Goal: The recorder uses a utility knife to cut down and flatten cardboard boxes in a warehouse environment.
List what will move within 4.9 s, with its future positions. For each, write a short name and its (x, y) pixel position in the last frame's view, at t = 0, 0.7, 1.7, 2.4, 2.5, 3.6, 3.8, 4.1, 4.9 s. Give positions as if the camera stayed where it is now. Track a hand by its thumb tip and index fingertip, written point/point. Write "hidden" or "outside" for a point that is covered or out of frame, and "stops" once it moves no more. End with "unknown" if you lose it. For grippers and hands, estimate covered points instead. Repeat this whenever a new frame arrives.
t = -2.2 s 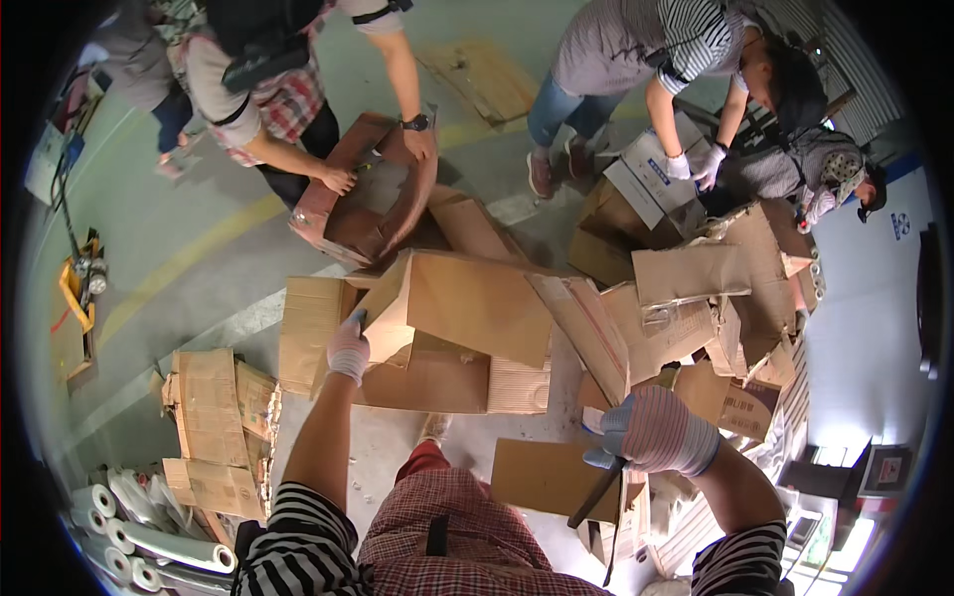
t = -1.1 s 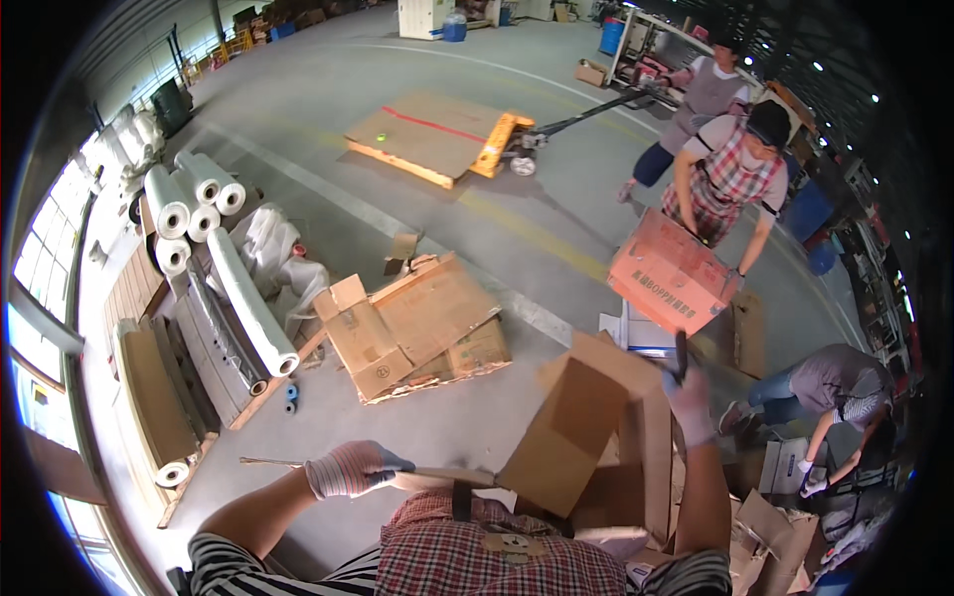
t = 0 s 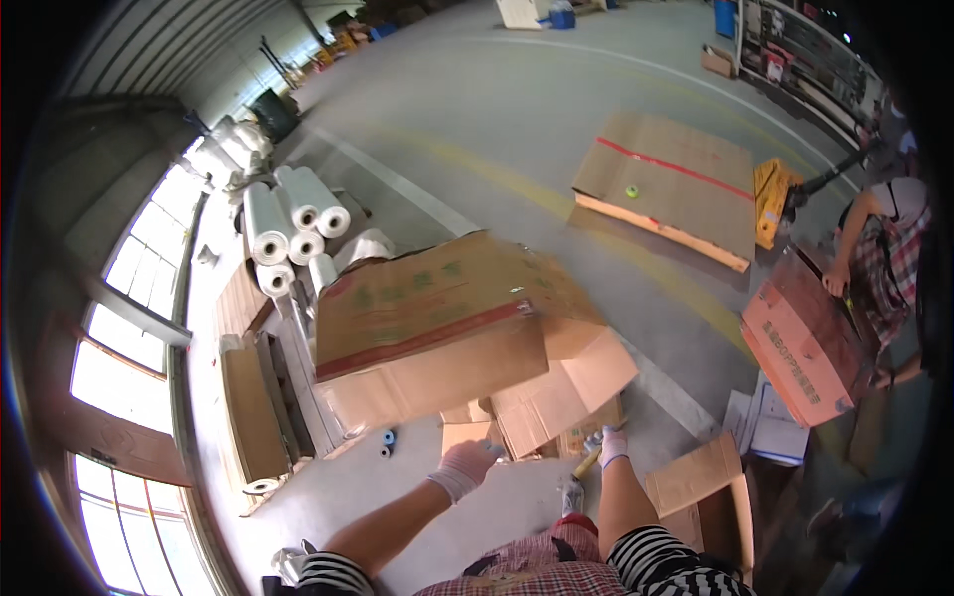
utility knife: (587, 460) (617, 545) (641, 559) outside outside outside outside outside outside
brown cardboard box with red lettering: (708, 507) (708, 507) (708, 507) (708, 507) (708, 507) (708, 507) (708, 507) (711, 536) outside
left hand: (484, 457)/(492, 451) (460, 451)/(463, 447) (487, 467)/(494, 456) (587, 503)/(596, 498) (588, 503)/(601, 501) outside outside outside outside
right hand: (602, 419)/(602, 420) (608, 552)/(605, 550) (623, 575)/(624, 570) outside outside outside outside outside outside

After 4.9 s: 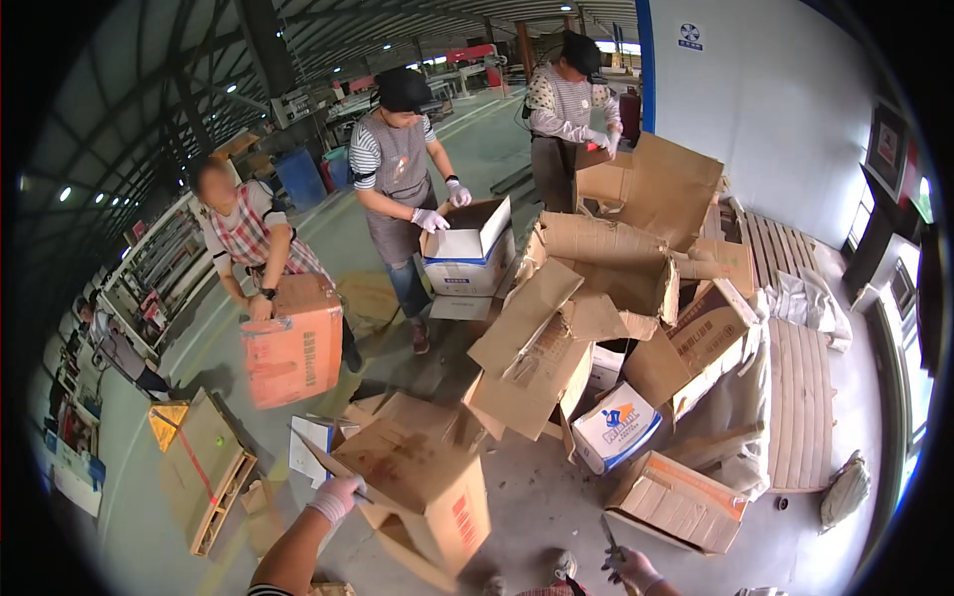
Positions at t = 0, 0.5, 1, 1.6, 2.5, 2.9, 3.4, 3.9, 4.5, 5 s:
utility knife: (611, 542) outside outside (873, 507) (754, 497) (789, 481) (789, 479) (787, 476) (803, 514) (742, 511)
brown cardboard box with red lettering: (417, 480) (559, 506) (744, 527) (857, 433) (764, 488) (740, 497) (734, 504) (728, 506) (724, 507) (733, 493)
left hand: (365, 497)/(363, 492) (451, 506)/(450, 496) (815, 375)/(812, 351) (860, 402)/(862, 392) (670, 526)/(652, 522) (673, 523)/(654, 498) (658, 528)/(642, 499) (657, 528)/(644, 496) (663, 528)/(649, 500) (718, 540)/(705, 537)
right hand: (607, 561)/(605, 555) outside outside (864, 520)/(864, 511) (757, 508)/(751, 506) (790, 492)/(786, 494) (795, 482)/(794, 487) (795, 477)/(796, 481) (813, 507)/(813, 510) (747, 521)/(741, 507)

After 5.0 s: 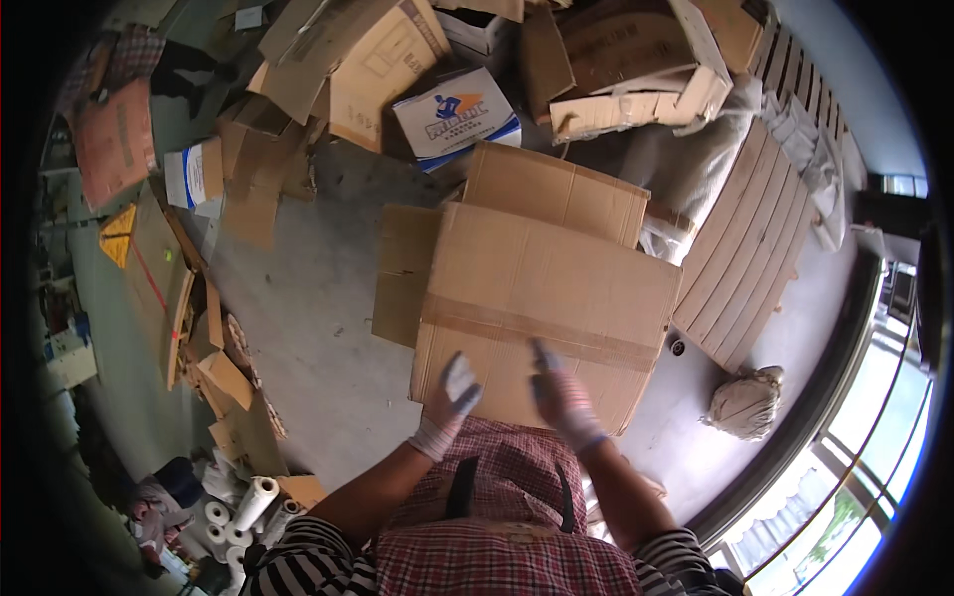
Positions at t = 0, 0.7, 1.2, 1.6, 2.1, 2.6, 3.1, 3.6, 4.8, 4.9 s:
utility knife: (540, 355) (436, 274) (430, 295) (406, 359) (422, 331) (473, 323) (468, 319) (461, 315) stops
brown cardboard box with red lettering: (540, 313) (536, 311) (535, 311) (532, 309) (511, 299) (526, 299) (527, 295) (529, 293) (547, 293) (549, 293)
left hand: (470, 377)/(464, 356) (425, 288)/(424, 299) (426, 294)/(419, 294) (406, 356)/(401, 354) (431, 344)/(439, 341) (451, 333)/(429, 312) stops
right hand: (537, 379)/(543, 347) (574, 362)/(585, 349) (572, 358)/(583, 349) (573, 351)/(580, 343) (456, 382)/(451, 339) (487, 341)/(497, 330) (482, 326)/(487, 324) (477, 320)/(481, 316) (482, 329)/(480, 319) (482, 329)/(482, 321)

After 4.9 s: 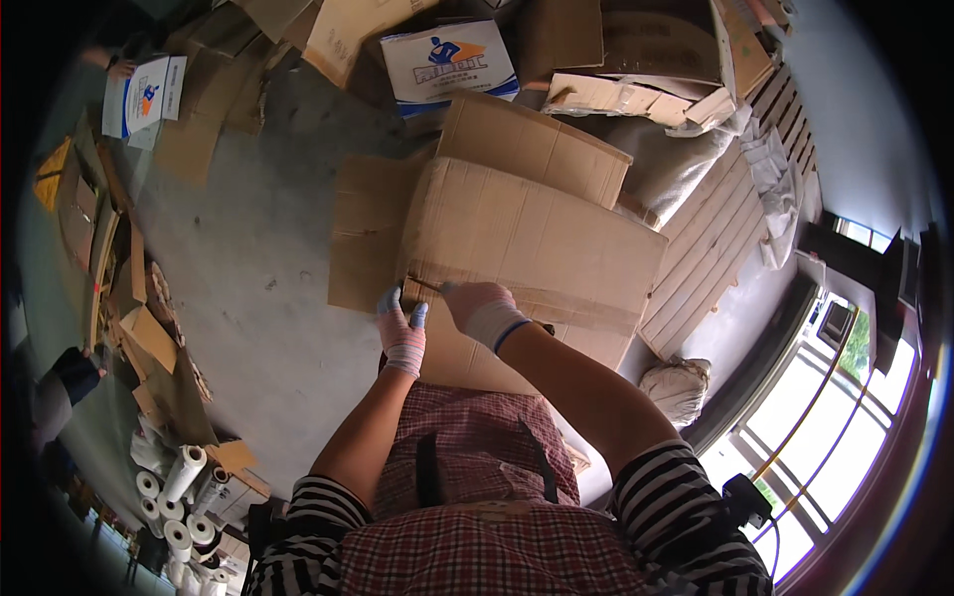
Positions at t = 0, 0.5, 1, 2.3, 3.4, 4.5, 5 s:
utility knife: (429, 285) (427, 283) (565, 310) (488, 287) (649, 294) (674, 396) (674, 470)
brown cardboard box with red lettering: (529, 271) (524, 267) (525, 272) (529, 269) (519, 270) (557, 291) (550, 335)
left hand: (422, 304)/(396, 283) (421, 302)/(397, 281) (420, 301)/(395, 280) (422, 301)/(396, 279) (385, 295)/(361, 273) (506, 350)/(525, 319) (483, 352)/(496, 333)
right hand: (461, 307)/(459, 296) (462, 304)/(463, 296) (578, 323)/(578, 317) (523, 307)/(520, 298) (650, 300)/(642, 308) (619, 422)/(617, 404) (607, 476)/(606, 472)

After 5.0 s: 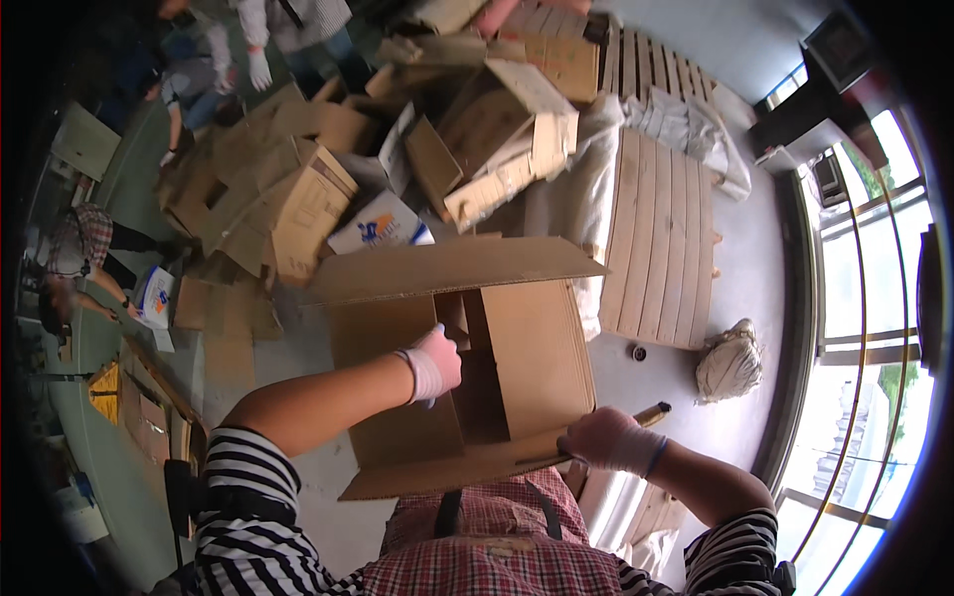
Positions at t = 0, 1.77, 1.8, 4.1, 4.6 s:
utility knife: (648, 416) (182, 512) (175, 505) (63, 394) (51, 363)
brown cardboard box with red lettering: (465, 365) (153, 553) (147, 549) (78, 465) (46, 425)
left hand: (430, 394)/(434, 381) outside outside (91, 503)/(96, 514) unknown
right hand: (579, 449)/(581, 447) (179, 507)/(175, 495) (174, 503)/(169, 489) (62, 398)/(66, 400) (53, 369)/(52, 364)

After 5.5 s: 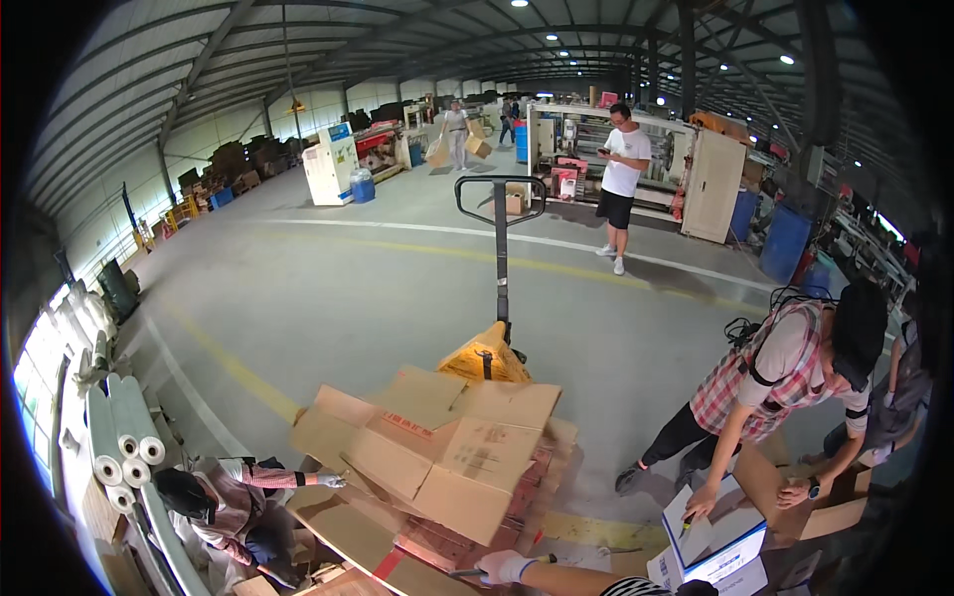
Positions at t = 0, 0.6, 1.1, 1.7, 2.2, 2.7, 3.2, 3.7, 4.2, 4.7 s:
right hand: (482, 579)/(484, 575) outside outside unknown

